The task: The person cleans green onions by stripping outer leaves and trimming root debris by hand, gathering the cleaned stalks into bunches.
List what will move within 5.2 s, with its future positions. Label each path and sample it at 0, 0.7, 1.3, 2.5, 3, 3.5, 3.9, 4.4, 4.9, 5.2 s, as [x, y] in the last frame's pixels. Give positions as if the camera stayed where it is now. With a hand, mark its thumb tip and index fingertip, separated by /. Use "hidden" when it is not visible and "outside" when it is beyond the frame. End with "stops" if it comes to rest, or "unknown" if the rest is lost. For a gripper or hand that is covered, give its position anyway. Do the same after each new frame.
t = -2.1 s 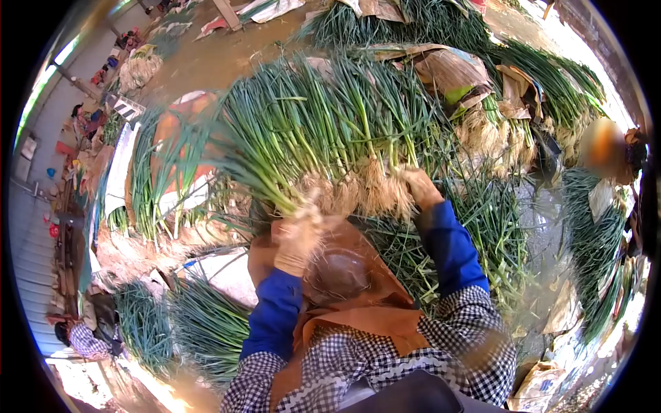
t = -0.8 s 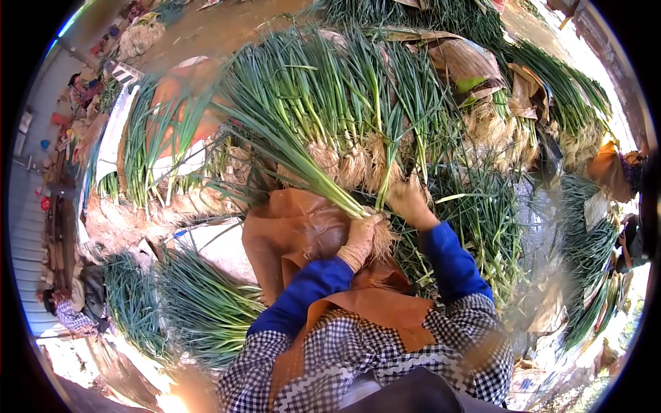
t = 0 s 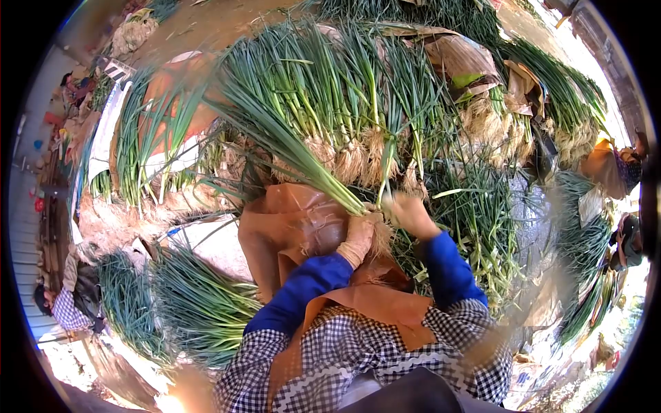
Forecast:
bunch of green onions: [308, 165] [312, 170] [309, 165] [306, 166] [310, 167] [312, 170] [314, 177] [344, 167] [351, 175] [349, 175]
green onion stalk: [389, 153] [390, 153] [395, 137] [378, 156] hidden hidden hidden hidden hidden hidden
green onion stalk: hidden hidden hidden hidden hidden hidden [419, 136] [419, 136] [407, 162] [417, 167]
left hand: [379, 215]/[374, 207] [376, 208]/[375, 203] [369, 208]/[376, 209] [370, 207]/[374, 211] [373, 206]/[382, 202] [376, 209]/[381, 199] [378, 215]/[384, 216] [383, 218]/[397, 207] [392, 221]/[397, 222] [376, 213]/[385, 213]
right hand: [386, 201]/[391, 212] [387, 251]/[394, 251] [394, 158]/[389, 152] [384, 196]/[385, 198] [407, 181]/[409, 181] [410, 177]/[403, 185] [388, 190]/[396, 198] [419, 162]/[422, 167] [397, 190]/[393, 191] [406, 193]/[410, 205]

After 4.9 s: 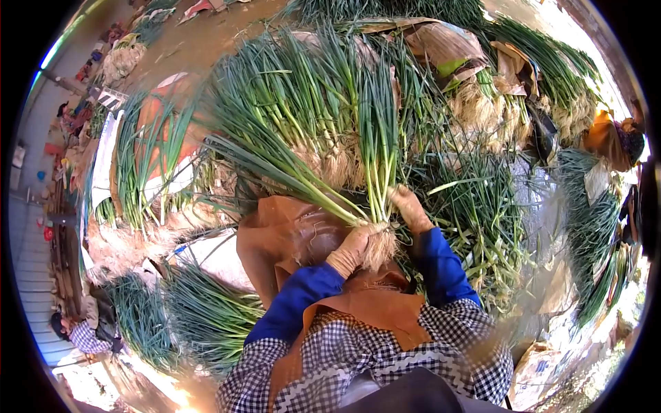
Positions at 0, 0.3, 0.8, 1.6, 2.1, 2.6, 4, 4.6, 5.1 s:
bunch of green onions: [336, 181] [334, 180] [336, 175] [327, 180] [330, 179] [330, 181] [321, 179] [324, 175] [328, 172]
left hand: [382, 222]/[388, 223] [365, 216]/[375, 215] [366, 215]/[376, 212] [368, 217]/[377, 217] [364, 214]/[376, 212] [376, 225]/[377, 223] [349, 218]/[359, 217] [345, 210]/[356, 209] [343, 205]/[353, 207]
right hand: [385, 190]/[383, 191] [394, 193]/[401, 204] [398, 173]/[392, 182] [382, 172]/[380, 155] [438, 250]/[440, 247] [375, 178]/[378, 179] [365, 159]/[364, 159] [407, 207]/[407, 211] [389, 220]/[392, 218]

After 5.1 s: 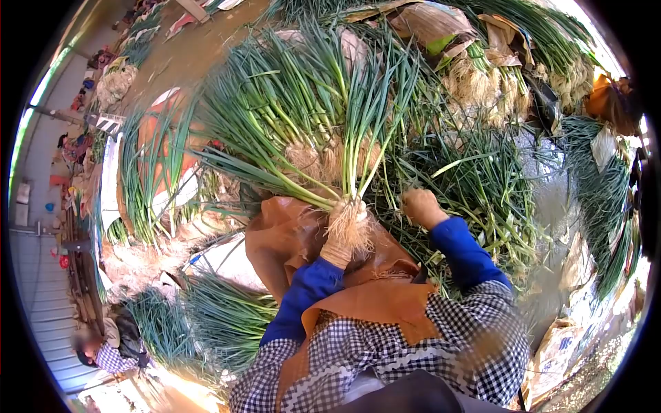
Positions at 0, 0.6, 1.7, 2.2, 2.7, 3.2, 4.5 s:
bunch of green onions: [325, 165] [326, 168] [331, 176] [236, 97] [239, 156] [301, 186] [300, 183]
green onion stalk: hidden hidden hidden [350, 100] [350, 100] [361, 142] [354, 146]
left hand: [345, 197]/[354, 198] [350, 202]/[359, 199] [369, 216]/[371, 207] [219, 191]/[234, 147] [297, 184]/[303, 171] [377, 219]/[381, 206] [360, 210]/[365, 201]
right hand: [393, 207]/[397, 204] [368, 208]/[376, 218] [380, 221]/[385, 229] [409, 173]/[413, 173] [363, 127]/[370, 125] [372, 175]/[369, 177] [398, 166]/[388, 174]

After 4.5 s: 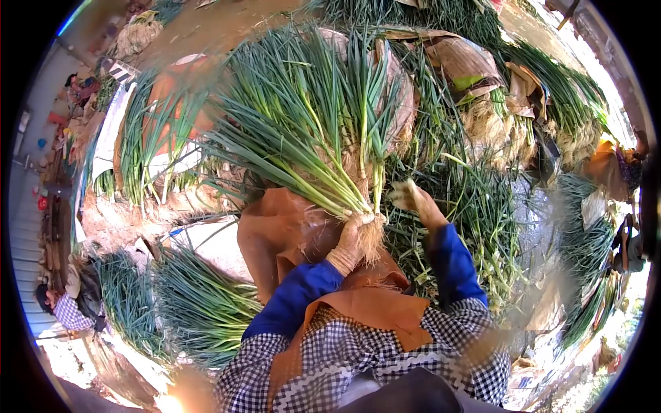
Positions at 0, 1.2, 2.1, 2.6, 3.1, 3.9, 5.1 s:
bunch of green onions: [315, 178] [310, 175] [327, 154] [322, 146] [336, 143] [311, 145] [303, 176]
green onion stalk: [379, 155] [372, 153] [407, 145] [381, 142] [385, 143] hidden hidden
green onion stalk: hidden hidden hidden hidden hidden [396, 128] [360, 154]
left hand: [368, 217]/[373, 209] [356, 213]/[366, 205] [363, 222]/[370, 210] [327, 196]/[336, 195] [332, 191]/[342, 192] [330, 207]/[337, 192] [362, 215]/[364, 202]
right hand: [410, 184]/[398, 189] [437, 216]/[443, 222] [370, 152]/[370, 157] [418, 222]/[418, 230] [368, 179]/[362, 183] [401, 163]/[394, 168] [465, 188]/[454, 202]

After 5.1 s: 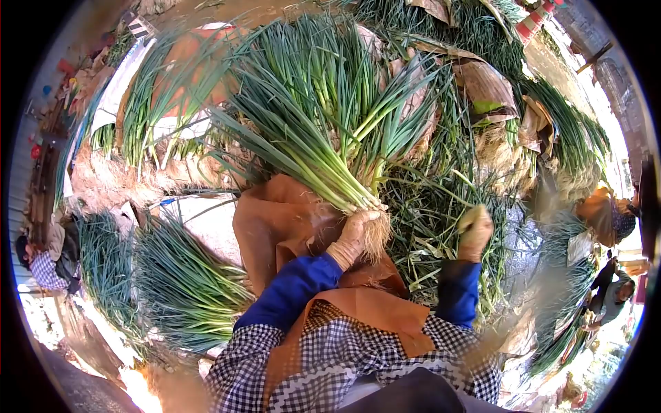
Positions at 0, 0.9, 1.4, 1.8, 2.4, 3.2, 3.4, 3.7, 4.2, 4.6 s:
bunch of green onions: [320, 165] [323, 164] [331, 160] [338, 153] [332, 175] [331, 172] [335, 172] [336, 178] [317, 166] [307, 155]
green onion stalk: [382, 155] [384, 155] [390, 159] [399, 153] [419, 170] hidden hidden hidden hidden hidden
green onion stalk: [367, 124] [367, 124] [367, 124] [367, 124] [367, 124] [367, 124] [367, 124] [367, 124] [367, 124] [365, 145]
left hand: [374, 215]/[377, 202] [370, 217]/[374, 197] [364, 214]/[372, 196] [353, 205]/[370, 194] [372, 237]/[381, 216] [356, 231]/[377, 212] [359, 231]/[377, 211] [357, 234]/[378, 214] [316, 237]/[345, 216] [302, 221]/[321, 208]
right hand: [476, 206]/[462, 217] [455, 216]/[458, 216] [379, 185]/[372, 188] [416, 196]/[412, 197] [401, 185]/[395, 177] [387, 179]/[376, 182] [391, 181]/[388, 189] [398, 188]/[391, 189] [424, 209]/[424, 207] [349, 209]/[349, 208]

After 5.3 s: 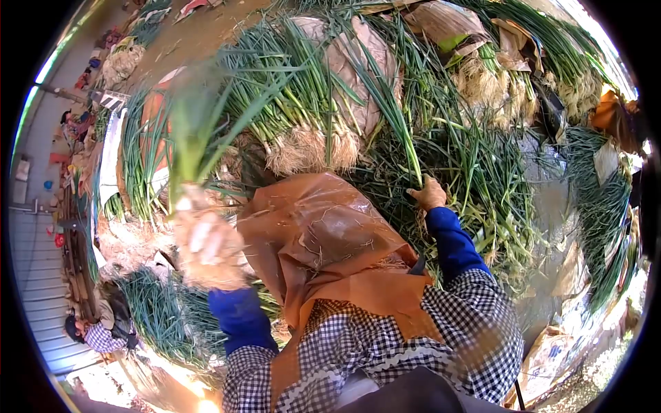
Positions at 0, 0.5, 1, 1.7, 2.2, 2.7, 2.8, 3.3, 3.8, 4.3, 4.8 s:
bunch of green onions: [196, 155] [291, 174] [298, 171] [307, 174] [304, 171] [305, 172] [302, 171] [303, 172] [294, 172] [293, 171] [288, 169]
green onion stalk: [403, 134] [375, 123] [368, 129] [365, 131] hidden hidden hidden hidden hidden hidden hidden
left hand: [182, 214]/[194, 181] [344, 208]/[347, 187] [359, 203]/[363, 190] [367, 209]/[373, 202] [361, 205]/[363, 191] [358, 204]/[360, 184] [358, 204]/[361, 186] [360, 204]/[363, 188] [346, 204]/[351, 184] [347, 204]/[352, 185] [340, 200]/[346, 184]
right hand: [410, 188]/[426, 177] [377, 151]/[362, 161] [389, 182]/[395, 199] [361, 171]/[373, 176] [366, 195]/[373, 204] [388, 165]/[395, 167] [368, 163]/[375, 167] [383, 183]/[378, 167] [410, 207]/[418, 204] [376, 234]/[380, 234] [360, 199]/[357, 199]

